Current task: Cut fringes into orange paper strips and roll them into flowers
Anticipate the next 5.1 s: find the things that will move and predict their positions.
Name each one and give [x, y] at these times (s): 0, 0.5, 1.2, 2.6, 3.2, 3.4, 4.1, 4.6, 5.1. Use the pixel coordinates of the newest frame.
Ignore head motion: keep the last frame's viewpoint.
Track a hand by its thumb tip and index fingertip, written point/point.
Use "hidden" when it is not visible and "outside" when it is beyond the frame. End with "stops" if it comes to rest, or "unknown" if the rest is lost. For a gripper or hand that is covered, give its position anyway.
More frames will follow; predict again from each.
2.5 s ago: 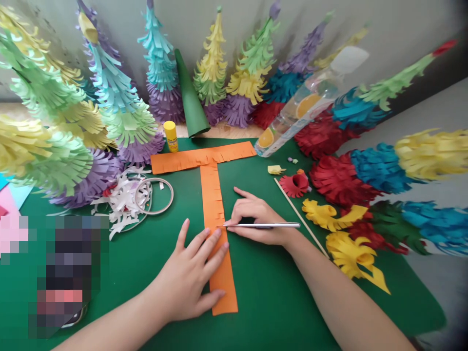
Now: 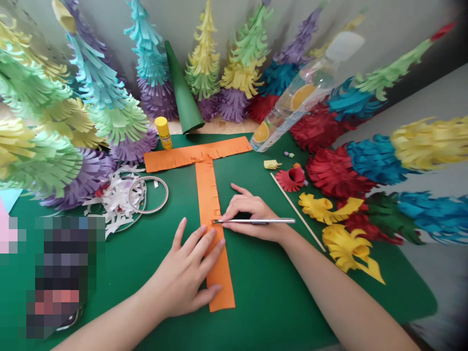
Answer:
silver craft knife: [254, 221] [259, 223] [255, 225] [260, 222] [267, 222] [269, 222] [257, 223] [254, 229] [253, 231]
left hand: [222, 284]/[224, 242] [222, 281]/[223, 245] [219, 273]/[220, 245] [216, 265]/[221, 242] stops
right hand: [223, 223]/[224, 222] [227, 227]/[231, 225] [223, 230]/[223, 228] [226, 228]/[230, 228] [232, 225]/[240, 230] [234, 225]/[243, 231] [227, 227]/[228, 226] [223, 234]/[224, 232] [222, 234]/[225, 236]

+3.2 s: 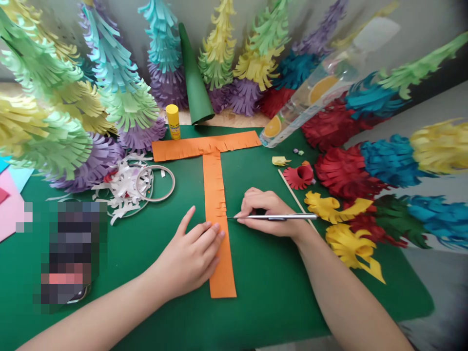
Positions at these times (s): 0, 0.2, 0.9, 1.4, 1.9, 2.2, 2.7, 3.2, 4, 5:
silver craft knife: [273, 216] [275, 217] [262, 217] [260, 222] [258, 224] [257, 223] [262, 222] [270, 225] stops
right hand: [238, 218]/[245, 223] [240, 217]/[248, 223] [232, 219]/[233, 219] [228, 226]/[229, 224] [227, 226]/[230, 228] [225, 225]/[230, 227] [229, 225]/[235, 227] [237, 225]/[242, 229] [238, 223]/[242, 224] [234, 223]/[237, 221]

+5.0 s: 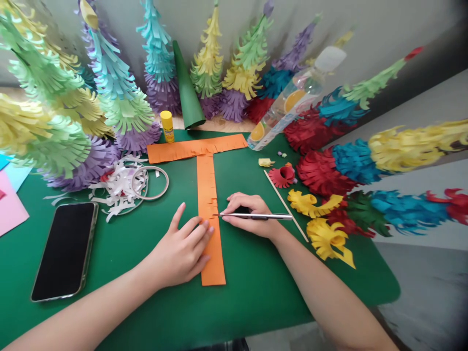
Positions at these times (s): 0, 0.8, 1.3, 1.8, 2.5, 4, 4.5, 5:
silver craft knife: [254, 215] [248, 222] [249, 224] [256, 222] [255, 217] [249, 227] [253, 227] [260, 225]
left hand: [210, 253]/[214, 229] [207, 252]/[216, 237] [207, 250]/[216, 237] [207, 249]/[216, 237] [207, 250]/[216, 238] [206, 247]/[213, 238] stops
right hand: [223, 218]/[225, 216] [219, 222]/[221, 224] [220, 223]/[224, 227] [228, 222]/[232, 227] [226, 221]/[229, 222] [219, 228]/[222, 231] [224, 226]/[226, 231] [230, 226]/[233, 231]

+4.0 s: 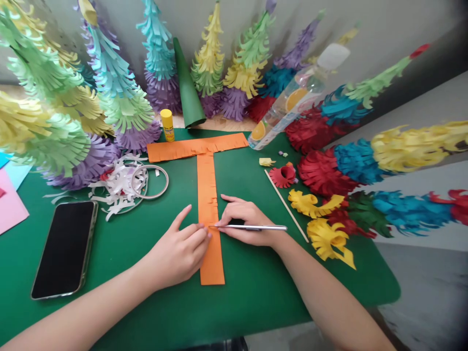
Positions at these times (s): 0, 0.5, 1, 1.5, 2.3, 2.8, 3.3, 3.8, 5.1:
silver craft knife: [249, 227] [253, 226] [260, 225] [261, 229] [257, 223] [256, 223] [251, 222] stops
left hand: [206, 247]/[213, 237] [206, 245]/[213, 237] [205, 244]/[213, 237] [205, 245]/[213, 238] [205, 245]/[214, 239] [209, 250]/[214, 237] [211, 257]/[212, 236] stops
right hand: [219, 227]/[222, 230] [223, 226]/[226, 230] [229, 226]/[233, 231] [232, 225]/[236, 233] [226, 225]/[228, 227] [225, 225]/[226, 225] [221, 224]/[221, 223] [221, 225]/[222, 225] [221, 225]/[223, 228]

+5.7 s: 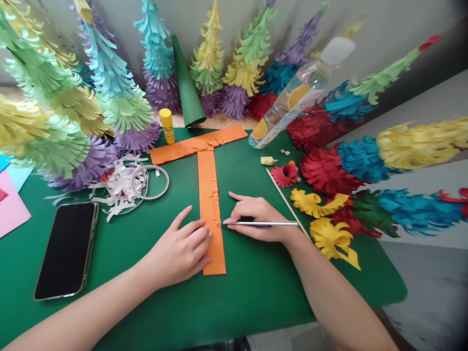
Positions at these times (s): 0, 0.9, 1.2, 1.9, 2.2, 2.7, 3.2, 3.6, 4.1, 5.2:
silver craft knife: [258, 224] [264, 222] [264, 219] [257, 222] [259, 220] [253, 223] [257, 219] [252, 222] [251, 223] [265, 215]
left hand: [213, 255]/[214, 237] [211, 254]/[214, 237] [211, 254]/[213, 237] [212, 254]/[216, 238] [212, 254]/[219, 238] [212, 256]/[220, 238] [215, 267]/[218, 237] [211, 259]/[218, 239] stops

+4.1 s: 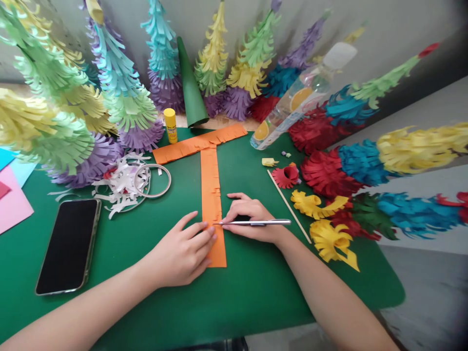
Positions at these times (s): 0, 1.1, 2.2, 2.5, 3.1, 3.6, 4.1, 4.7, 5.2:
silver craft knife: [252, 222] [266, 216] [259, 220] [255, 221] [253, 222] [254, 226] [259, 224] [267, 219] [258, 221]
right hand: [223, 226]/[226, 227] [236, 222]/[240, 223] [227, 224]/[230, 223] [225, 223]/[227, 222] [223, 225]/[224, 225] [224, 223]/[224, 226] [229, 223]/[231, 228] [235, 220]/[240, 224] [227, 222]/[228, 224]

